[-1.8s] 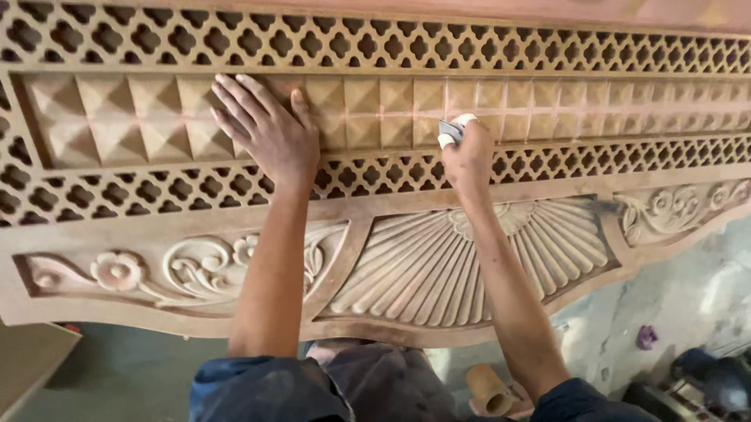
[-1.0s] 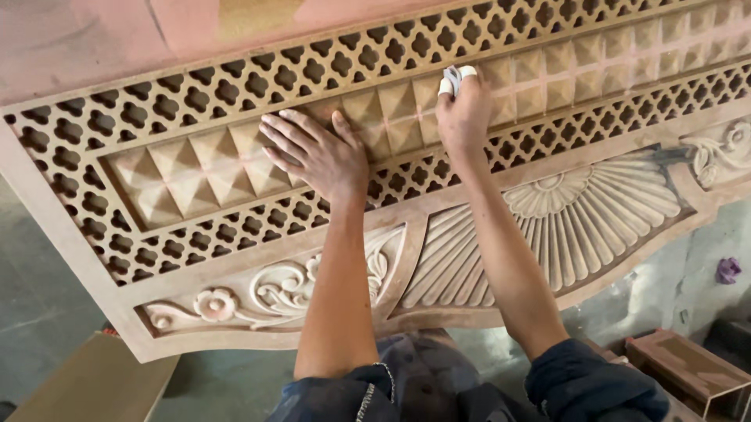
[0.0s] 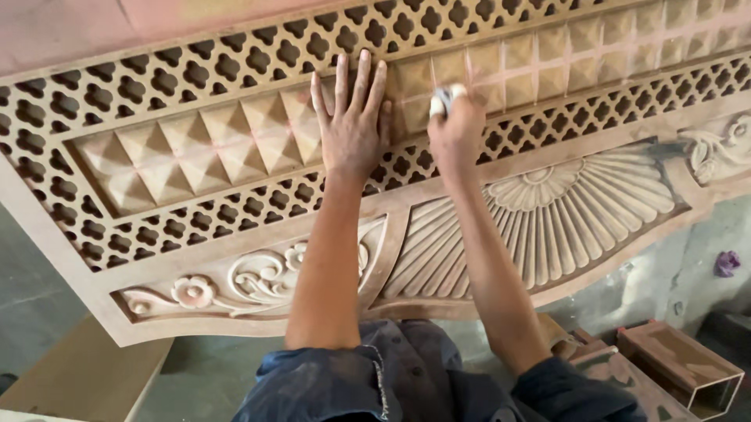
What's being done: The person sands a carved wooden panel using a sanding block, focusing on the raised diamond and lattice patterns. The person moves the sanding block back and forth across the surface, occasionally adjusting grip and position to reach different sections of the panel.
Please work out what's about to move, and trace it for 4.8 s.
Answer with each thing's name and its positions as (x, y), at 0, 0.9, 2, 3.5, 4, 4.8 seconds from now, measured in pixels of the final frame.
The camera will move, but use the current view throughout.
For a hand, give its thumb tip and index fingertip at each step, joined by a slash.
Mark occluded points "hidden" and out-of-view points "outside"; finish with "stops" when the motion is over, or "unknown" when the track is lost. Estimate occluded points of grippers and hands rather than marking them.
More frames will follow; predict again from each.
small gray folded sandpaper: (444, 97) (445, 82) (406, 95) (413, 85) (413, 83) (450, 103)
left hand: (386, 101)/(379, 61) (376, 99)/(372, 60) (371, 98)/(366, 57) (369, 97)/(360, 53) (370, 98)/(361, 54) (355, 96)/(346, 51)
right hand: (433, 98)/(438, 93) (443, 104)/(442, 105) (402, 110)/(407, 108) (409, 103)/(414, 99) (407, 104)/(410, 100) (430, 104)/(429, 97)

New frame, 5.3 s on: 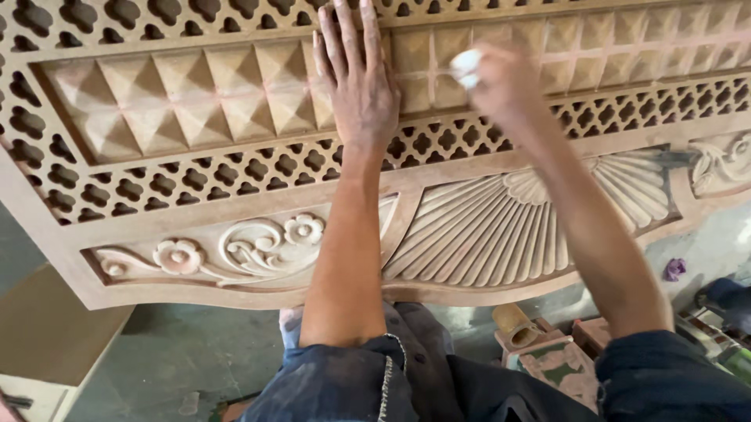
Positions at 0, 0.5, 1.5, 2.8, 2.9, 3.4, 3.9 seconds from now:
small gray folded sandpaper: (461, 70) (408, 70) (432, 79) (366, 87) (389, 76) (352, 74) (419, 47)
left hand: (375, 55)/(362, 3) (355, 46)/(338, 2) (304, 53)/(261, 29) (311, 66)/(289, 29) (309, 67)/(288, 27) (322, 57)/(296, 29) (310, 58)/(282, 28)
right hand: (460, 69)/(457, 74) (442, 67)/(434, 70) (429, 73)/(428, 76) (388, 77)/(378, 77) (386, 76)/(371, 77) (380, 86)/(374, 81) (411, 64)/(414, 61)

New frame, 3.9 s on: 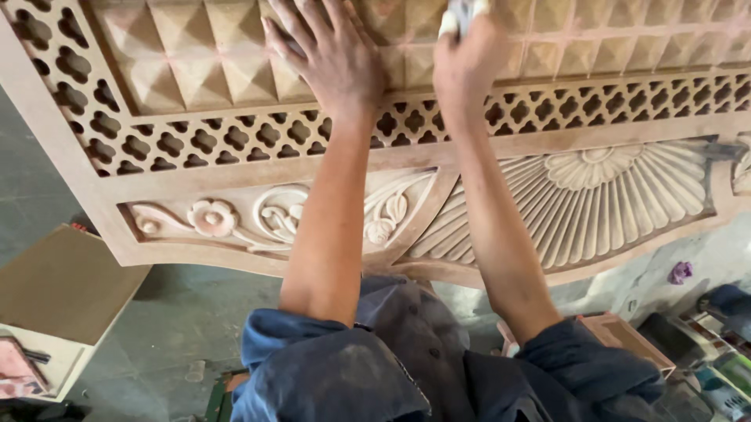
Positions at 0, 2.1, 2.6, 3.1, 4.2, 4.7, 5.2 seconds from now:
small gray folded sandpaper: (462, 12) (469, 33) (412, 21) (408, 48) (424, 22) (417, 61) (456, 42)
right hand: (450, 30)/(454, 26) (458, 34)/(459, 29) (403, 39)/(413, 49) (399, 33)/(406, 39) (405, 18)/(416, 19) (421, 60)/(420, 59) (452, 40)/(458, 41)

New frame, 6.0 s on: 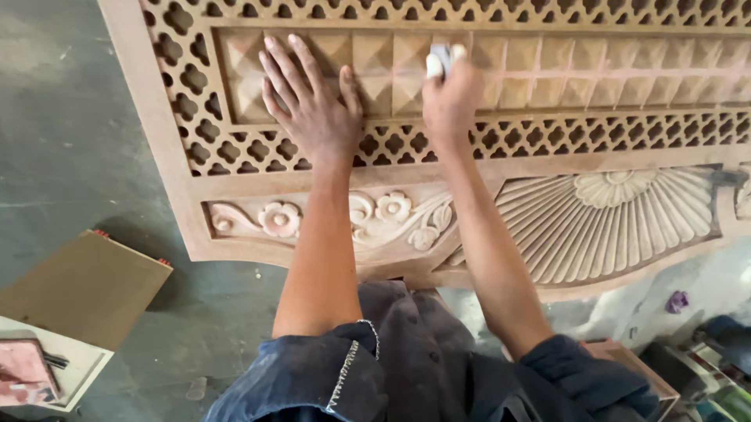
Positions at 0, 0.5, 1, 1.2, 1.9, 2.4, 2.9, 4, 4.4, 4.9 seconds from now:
small gray folded sandpaper: (441, 57) (442, 65) (445, 81) (446, 38) (450, 74) (449, 57) (409, 97) (404, 39) (404, 28) (407, 66)
right hand: (441, 81)/(443, 84) (429, 66)/(430, 61) (439, 67)/(440, 66) (439, 62)/(440, 62) (446, 81)/(439, 85) (451, 84)/(452, 96) (412, 86)/(415, 79) (405, 69)/(409, 67) (401, 60)/(404, 61) (400, 77)/(408, 81)

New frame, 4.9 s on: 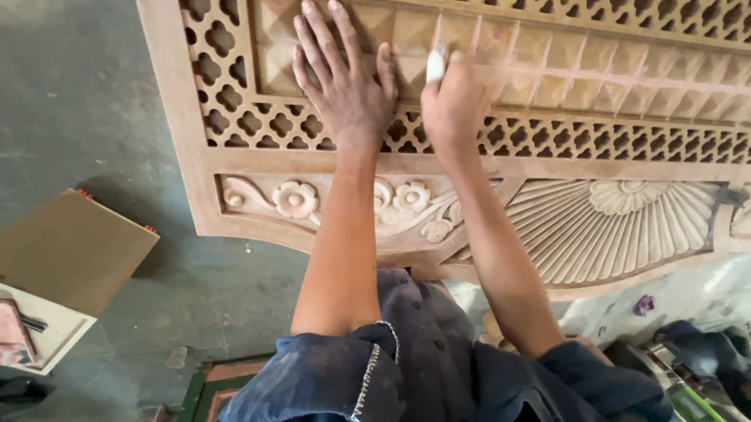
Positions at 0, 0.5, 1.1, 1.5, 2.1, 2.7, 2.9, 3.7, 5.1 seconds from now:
small gray folded sandpaper: (441, 55) (428, 78) (421, 43) (410, 65) (448, 62) (443, 69) (403, 35) (437, 40) (438, 46)
left hand: (380, 43)/(329, 1) (376, 39)/outside (373, 39)/outside (360, 41)/outside (362, 43)/(340, 2) (368, 43)/outside (370, 48)/(342, 1) (382, 70)/(373, 7) (388, 69)/(377, 10)
right hand: (434, 66)/(440, 70) (425, 93)/(436, 101) (434, 67)/(437, 70) (456, 65)/(459, 70) (479, 65)/(482, 75) (459, 65)/(462, 74) (429, 51)/(440, 65) (434, 53)/(443, 67) (429, 23)/(436, 28)

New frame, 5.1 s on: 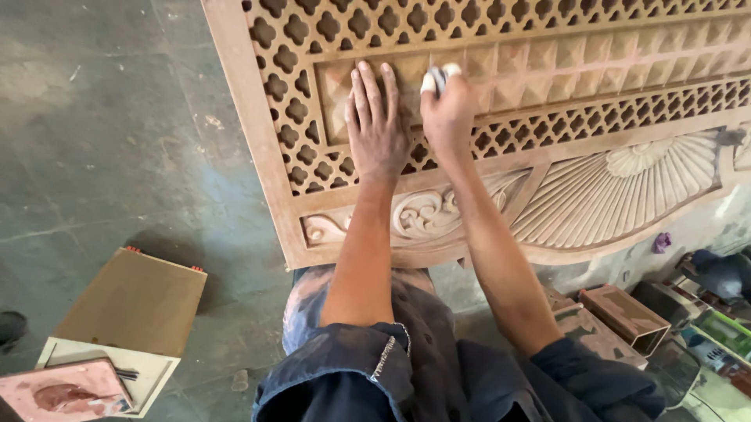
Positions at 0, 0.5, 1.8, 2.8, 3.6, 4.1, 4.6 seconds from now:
small gray folded sandpaper: (437, 79) (438, 63) (441, 114) (438, 76) (458, 69) (436, 112) (440, 75)
left hand: (399, 106)/(383, 64) (396, 106)/(381, 64) (395, 103)/(382, 61) (397, 103)/(380, 60) (399, 103)/(386, 59) (388, 109)/(375, 73) (392, 113)/(375, 78)
right hand: (426, 63)/(432, 65) (427, 73)/(431, 73) (431, 106)/(434, 108) (429, 90)/(434, 78) (446, 82)/(450, 74) (436, 103)/(438, 98) (434, 105)/(438, 100)

